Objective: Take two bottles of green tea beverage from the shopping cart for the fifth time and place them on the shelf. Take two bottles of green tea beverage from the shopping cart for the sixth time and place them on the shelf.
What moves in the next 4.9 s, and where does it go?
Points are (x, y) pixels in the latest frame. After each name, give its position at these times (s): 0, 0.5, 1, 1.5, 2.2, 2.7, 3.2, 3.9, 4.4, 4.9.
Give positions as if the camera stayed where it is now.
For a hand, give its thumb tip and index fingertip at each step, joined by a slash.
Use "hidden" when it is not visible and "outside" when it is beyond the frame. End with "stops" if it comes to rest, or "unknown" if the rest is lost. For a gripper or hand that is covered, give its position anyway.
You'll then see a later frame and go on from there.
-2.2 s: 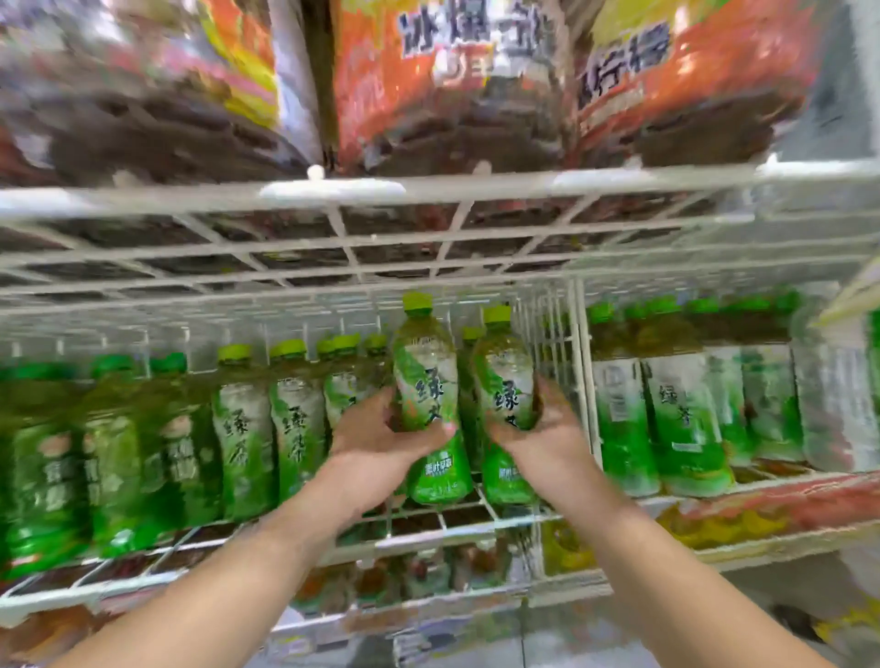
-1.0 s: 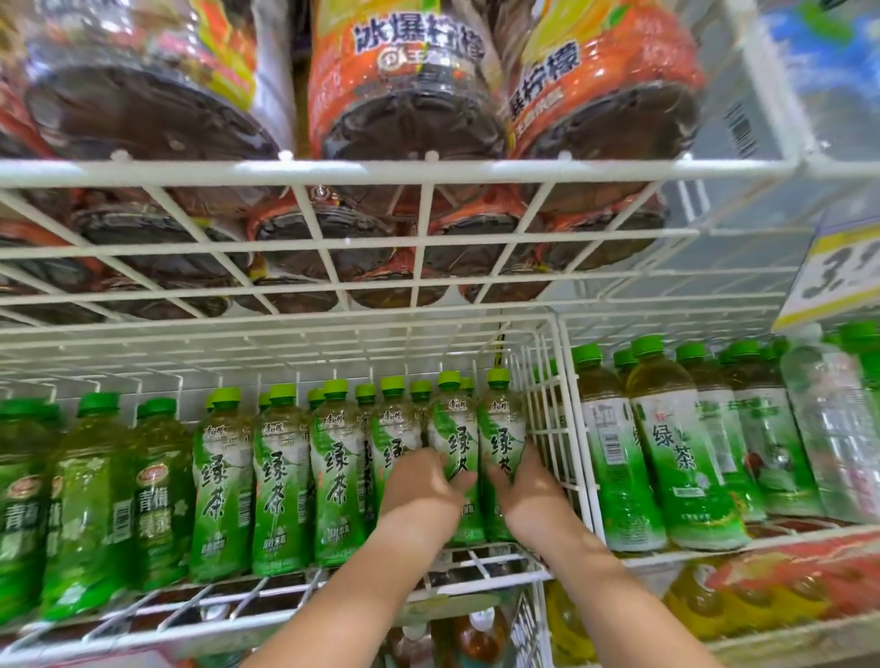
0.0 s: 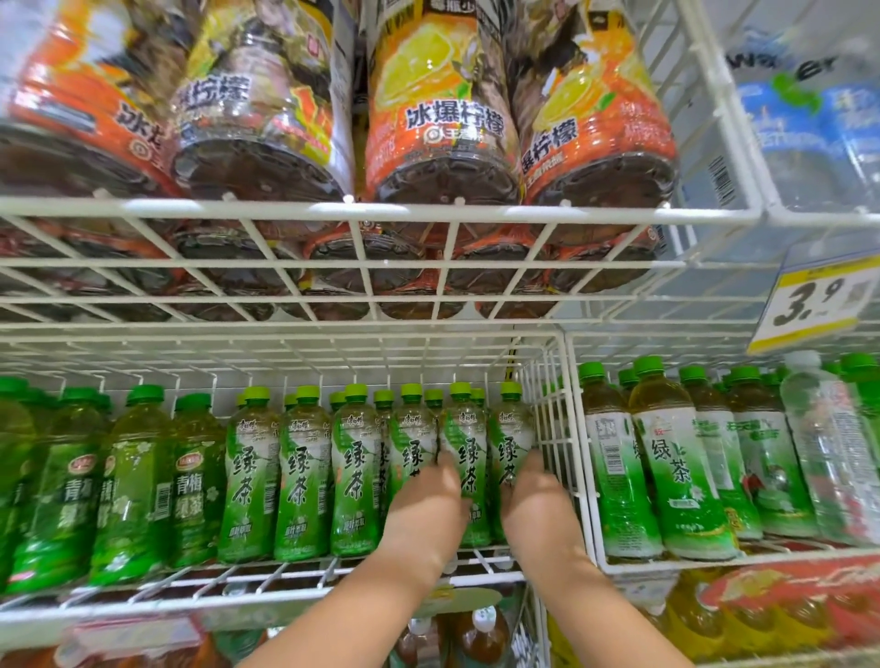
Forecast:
left hand: (470, 492)/(451, 459) (424, 518)/(411, 447) (406, 523)/(399, 457) (399, 583)/(377, 512) unknown
right hand: (508, 512)/(517, 477) (489, 511)/(512, 464) (453, 524)/(466, 485) (454, 580)/(472, 543) unknown

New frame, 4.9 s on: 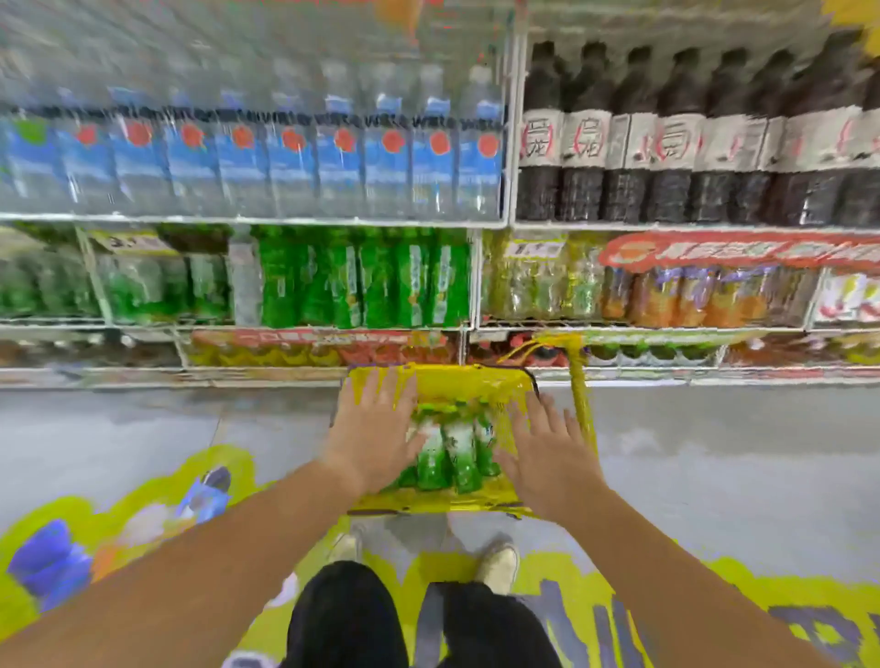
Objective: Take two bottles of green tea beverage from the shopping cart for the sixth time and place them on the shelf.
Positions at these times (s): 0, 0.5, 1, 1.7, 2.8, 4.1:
green tea bottle: (430, 450) (430, 450) (430, 450) (426, 449) (395, 331) outside
green tea bottle: (462, 452) (462, 452) (462, 452) (472, 449) (496, 345) outside
left hand: (427, 428)/(413, 370) (430, 456)/(411, 418) (449, 468)/(418, 434) (434, 470)/(419, 461) (421, 378)/(396, 339) outside
right hand: (499, 445)/(517, 409) (469, 448)/(477, 417) (452, 462)/(472, 434) (464, 468)/(469, 460) (466, 373)/(493, 360) outside

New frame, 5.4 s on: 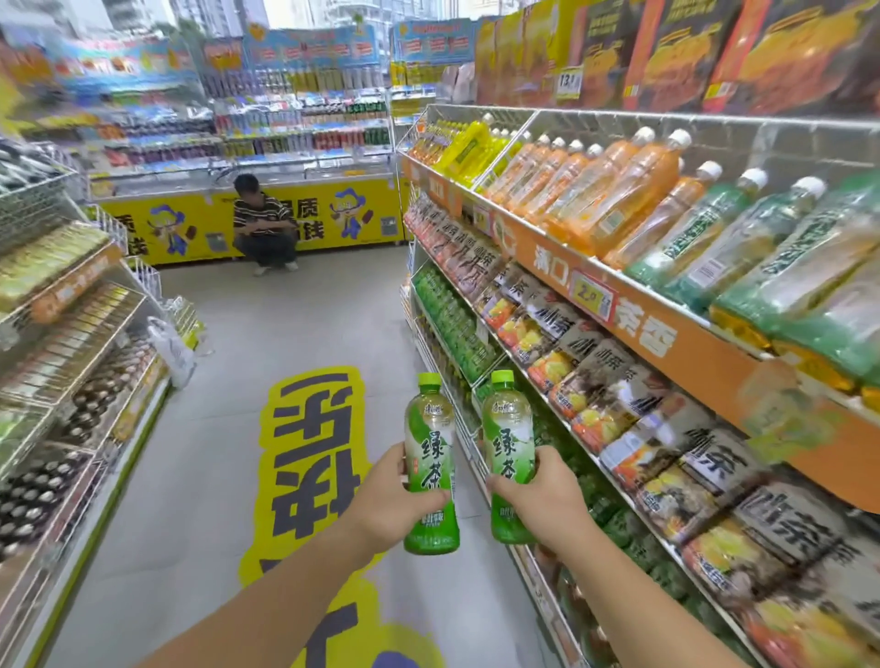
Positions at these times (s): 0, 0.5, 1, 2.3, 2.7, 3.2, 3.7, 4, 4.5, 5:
green tea bottle: (430, 464) (469, 380) (486, 412) (603, 526) (597, 519) (590, 510) stops
green tea bottle: (510, 457) (521, 412) (526, 469) (646, 571) (636, 558) (624, 542) stops
left hand: (449, 498)/(435, 461) (471, 420)/(478, 395) (478, 453)/(498, 428) (607, 551)/(615, 526) (603, 541)/(613, 524) (592, 520)/(599, 499) (596, 522)/(597, 500) (588, 524)/(592, 503) (574, 532)/(582, 513) (548, 535)/(563, 514)
right hand: (487, 478)/(517, 467) (500, 420)/(525, 416) (500, 466)/(527, 472) (622, 553)/(673, 586) (615, 545)/(652, 566) (606, 533)/(640, 555) (606, 536)/(638, 549) (603, 536)/(629, 551) (588, 547)/(626, 557) (558, 559)/(587, 581)

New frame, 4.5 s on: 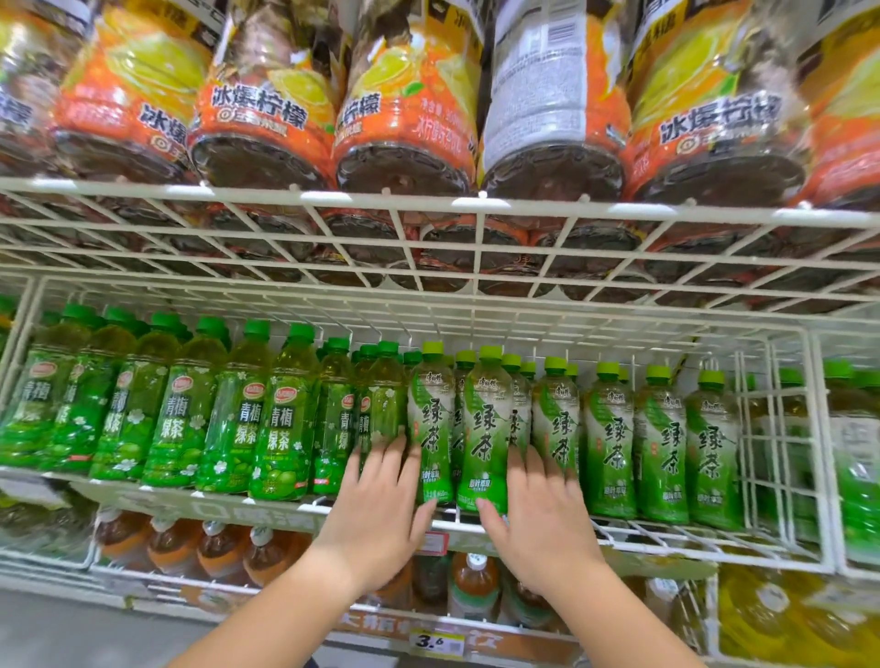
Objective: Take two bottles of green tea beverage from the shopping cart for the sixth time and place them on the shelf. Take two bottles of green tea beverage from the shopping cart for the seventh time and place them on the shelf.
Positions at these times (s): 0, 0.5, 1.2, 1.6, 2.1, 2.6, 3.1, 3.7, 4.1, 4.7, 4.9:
left hand: (435, 499)/(409, 461) (440, 554)/(405, 486) (528, 343)/(456, 143) unknown
right hand: (479, 491)/(513, 449) (496, 569)/(534, 541) (730, 427)/(723, 359) unknown

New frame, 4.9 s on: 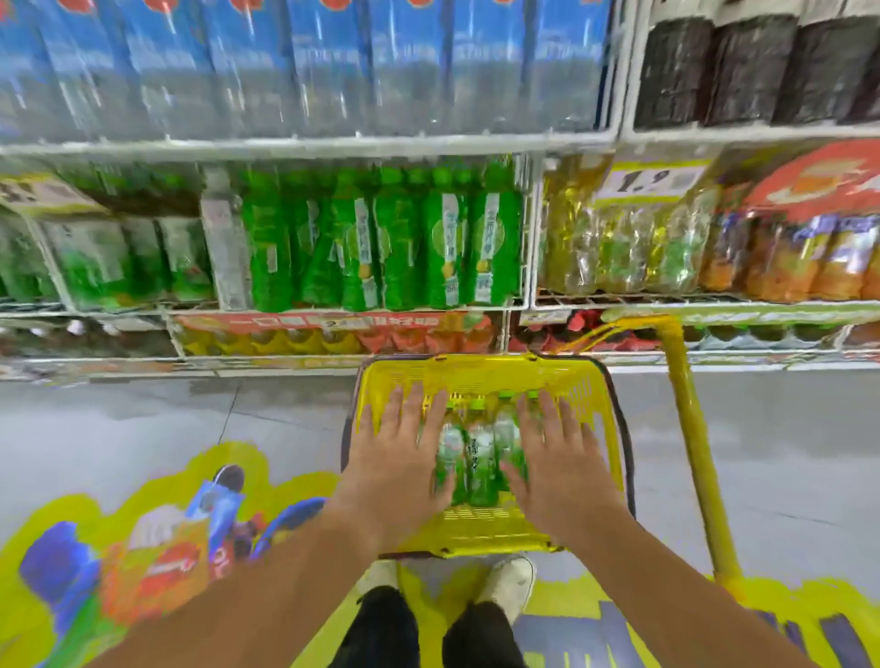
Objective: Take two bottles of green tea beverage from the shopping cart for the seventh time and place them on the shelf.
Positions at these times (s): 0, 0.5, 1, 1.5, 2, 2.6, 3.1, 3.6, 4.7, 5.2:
green tea bottle: hidden (396, 440) (396, 440) (400, 444) (435, 448) (442, 429) (416, 385) (311, 360) hidden hidden
green tea bottle: (509, 443) (509, 443) (509, 443) (464, 436) (464, 439) (487, 436) (508, 474) hidden hidden hidden
left hand: (457, 471)/(434, 388) (443, 481)/(427, 422) (420, 476)/(383, 447) (425, 476)/(386, 446) (440, 482)/(424, 459) (459, 462)/(438, 439) (450, 432)/(412, 400) (387, 448)/(314, 388) unknown
right hand: (504, 458)/(526, 406) (473, 470)/(493, 442) (474, 466)/(496, 460) (464, 464)/(485, 469) (466, 457)/(480, 460) (482, 452)/(500, 448) (494, 443)/(530, 430) (516, 443)/(608, 374) unknown

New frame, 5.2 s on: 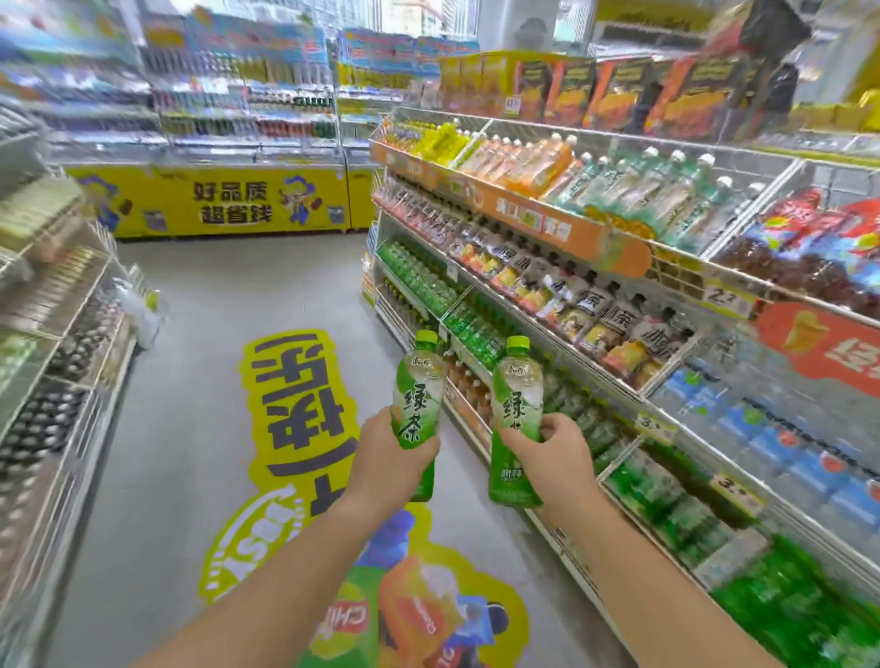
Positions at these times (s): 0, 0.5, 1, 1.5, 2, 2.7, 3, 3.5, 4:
green tea bottle: (417, 415) (365, 331) (387, 269) (429, 265) (464, 284) (515, 369) (535, 383) (551, 393) (556, 399)
green tea bottle: (516, 421) (441, 327) (439, 275) (467, 270) (490, 303) (526, 390) (554, 404) (570, 412) (571, 415)
left hand: (442, 436)/(423, 429) (379, 350)/(364, 338) (399, 280)/(387, 275) (431, 274)/(425, 266) (462, 294)/(461, 286) (512, 378)/(512, 368) (534, 392)/(531, 384) (553, 399)/(546, 396) (556, 405)/(553, 391)
right hand: (498, 426)/(527, 426) (432, 333)/(448, 331) (432, 278)/(446, 278) (459, 269)/(471, 273) (480, 299)/(498, 308) (516, 387)/(527, 396) (546, 403)/(562, 412) (560, 412)/(573, 413) (562, 411)/(578, 417)

